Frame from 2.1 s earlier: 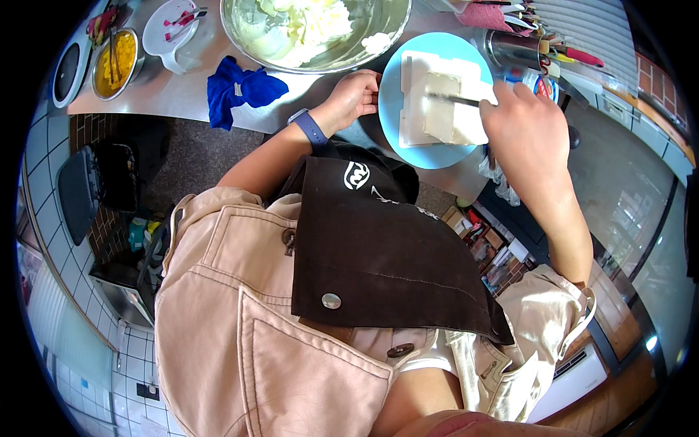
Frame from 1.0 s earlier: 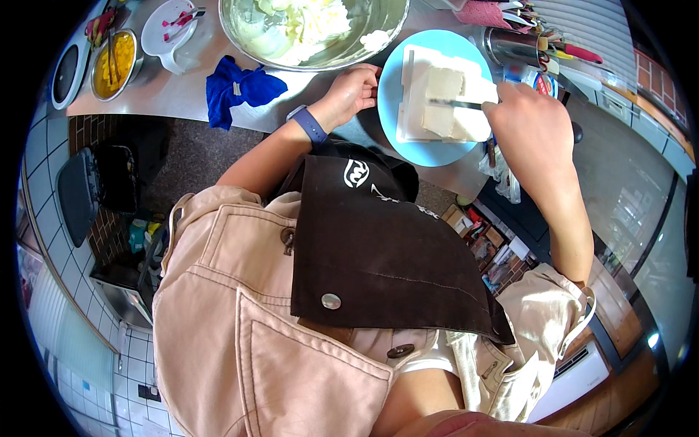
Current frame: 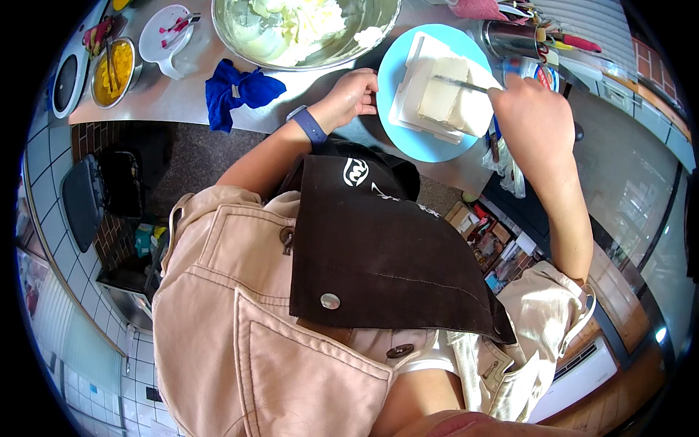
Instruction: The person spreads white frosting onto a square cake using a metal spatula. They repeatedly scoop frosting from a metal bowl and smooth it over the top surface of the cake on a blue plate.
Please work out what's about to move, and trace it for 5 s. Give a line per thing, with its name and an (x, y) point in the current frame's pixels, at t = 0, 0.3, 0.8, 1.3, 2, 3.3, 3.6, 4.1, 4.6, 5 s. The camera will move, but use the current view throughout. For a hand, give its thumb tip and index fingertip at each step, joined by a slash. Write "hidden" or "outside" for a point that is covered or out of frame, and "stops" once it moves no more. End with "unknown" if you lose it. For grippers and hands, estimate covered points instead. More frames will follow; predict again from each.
metal icing spatula: (470, 86) (459, 120) (474, 74) (456, 109) (470, 76) (403, 47) (484, 81) (477, 67) (474, 71) (453, 130)
right hand: (515, 107)/(511, 105) (507, 135)/(503, 133) (513, 101)/(510, 95) (497, 138)/(497, 137) (510, 101)/(507, 98) (457, 92)/(441, 60) (539, 127)/(522, 98) (519, 84)/(515, 83) (516, 84)/(511, 82) (498, 145)/(497, 143)

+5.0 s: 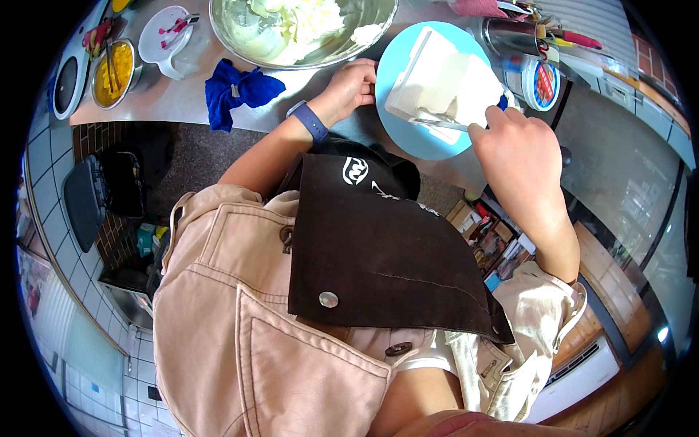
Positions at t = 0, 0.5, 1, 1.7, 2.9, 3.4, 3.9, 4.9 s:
metal icing spatula: (452, 126) (457, 86) (465, 68) (484, 77) (482, 60) (464, 106) (385, 42) (465, 91)
square frosted cake on white board: (454, 91) (451, 92) (454, 91) (457, 91) (458, 92) (457, 91) (431, 94) (455, 93)
left hand: (374, 74)/(384, 69) (370, 64)/(381, 80) (370, 65)/(381, 77) (370, 65)/(378, 77) (367, 59)/(378, 69) (361, 54)/(377, 65) (367, 61)/(379, 67) (369, 66)/(379, 74)
right hand: (498, 141)/(497, 139) (504, 106)/(501, 105) (512, 85)/(508, 84) (532, 107)/(529, 105) (524, 80)/(519, 77) (512, 117)/(502, 112) (447, 89)/(424, 51) (508, 117)/(498, 101)

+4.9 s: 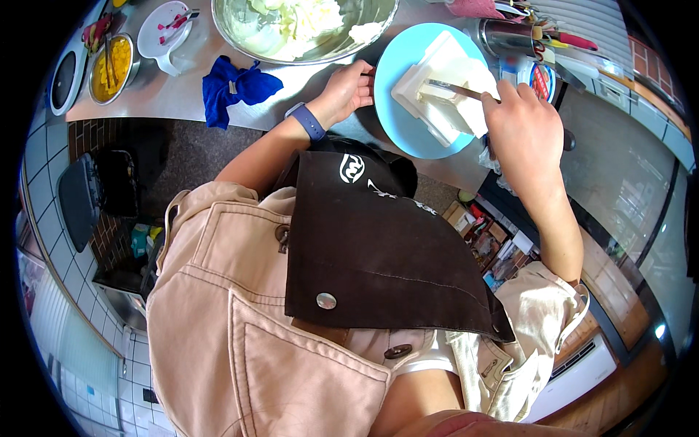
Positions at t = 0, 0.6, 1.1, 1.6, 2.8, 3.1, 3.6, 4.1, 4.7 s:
metal icing spatula: (464, 91) (475, 59) (478, 60) (467, 92) (475, 79) (474, 71) (476, 67) (475, 73) (458, 120)
left hand: (368, 65)/(378, 73) (369, 78)/(378, 87) (371, 81)/(380, 92) (366, 74)/(378, 82) (363, 73)/(375, 81) (360, 67)/(373, 76) stops
right hand: (506, 117)/(496, 101) (525, 84)/(512, 68) (522, 79)/(519, 79) (515, 110)/(509, 108) (521, 102)/(518, 98) (514, 89)/(511, 87) (518, 89)/(515, 88) (517, 94)/(513, 92) (500, 144)/(500, 141)

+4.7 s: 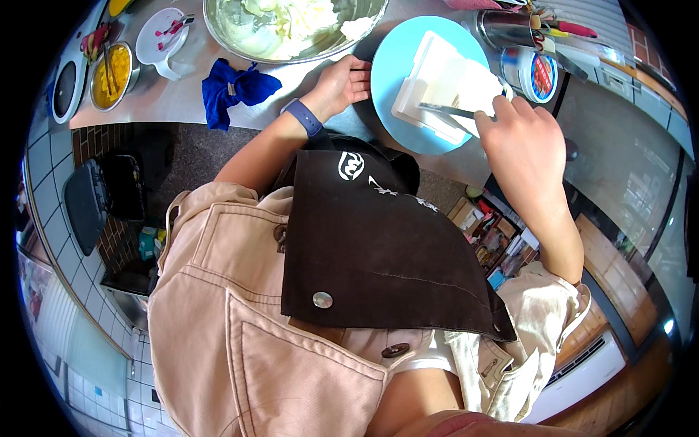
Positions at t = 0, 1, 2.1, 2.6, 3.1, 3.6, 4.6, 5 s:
metal icing spatula: (457, 111) (458, 101) (469, 85) (470, 82) (431, 67) (448, 84) (455, 76) (454, 95)
right hand: (501, 134)/(500, 131) (501, 124)/(499, 119) (517, 94)/(512, 93) (515, 99)/(509, 97) (494, 114)/(471, 86) (507, 138)/(487, 100) (499, 100)/(497, 100) (496, 114)/(494, 112)

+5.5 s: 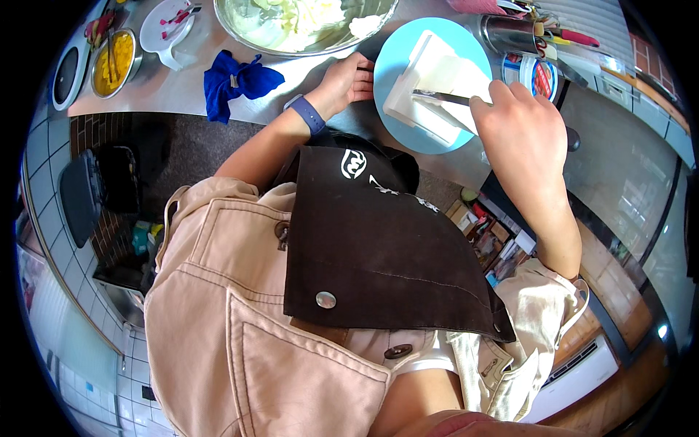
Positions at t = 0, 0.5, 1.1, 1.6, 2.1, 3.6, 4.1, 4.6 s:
metal icing spatula: (451, 98) (451, 84) (457, 67) (460, 121) (451, 94) (465, 97) (468, 94) (470, 90)
right hand: (495, 121)/(495, 119) (494, 106)/(492, 104) (502, 85)/(499, 84) (504, 129)/(502, 129) (497, 113)/(496, 112) (513, 117)/(509, 114) (509, 112)/(506, 112) (510, 107)/(507, 106)

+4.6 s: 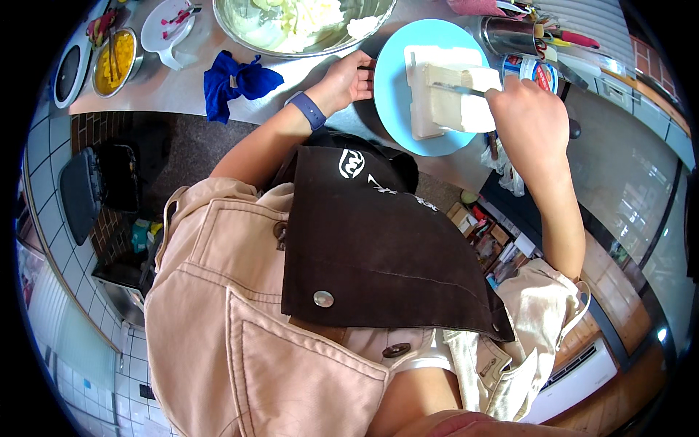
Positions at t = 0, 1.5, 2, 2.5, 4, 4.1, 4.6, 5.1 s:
metal icing spatula: (469, 91) (493, 136) (494, 117) (471, 122) (496, 115) (490, 115) (489, 117) (493, 112)
round blue cake turntable: (431, 87) (420, 81) stops
square frosted cake on white board: (459, 96) (423, 81) (421, 74) (424, 72) (431, 73) (431, 74) (430, 77) (427, 78)
left hand: (368, 57)/(378, 65) (339, 55)/(354, 67) (350, 72)/(364, 87) (330, 48)/(346, 57) (345, 60)/(362, 70) (343, 59)/(361, 69) (346, 60)/(360, 70) (340, 56)/(356, 66)
right hand: (509, 108)/(506, 107) (484, 171)/(492, 160) (490, 151)/(497, 139) (477, 155)/(485, 142) (495, 148)/(500, 138) stops

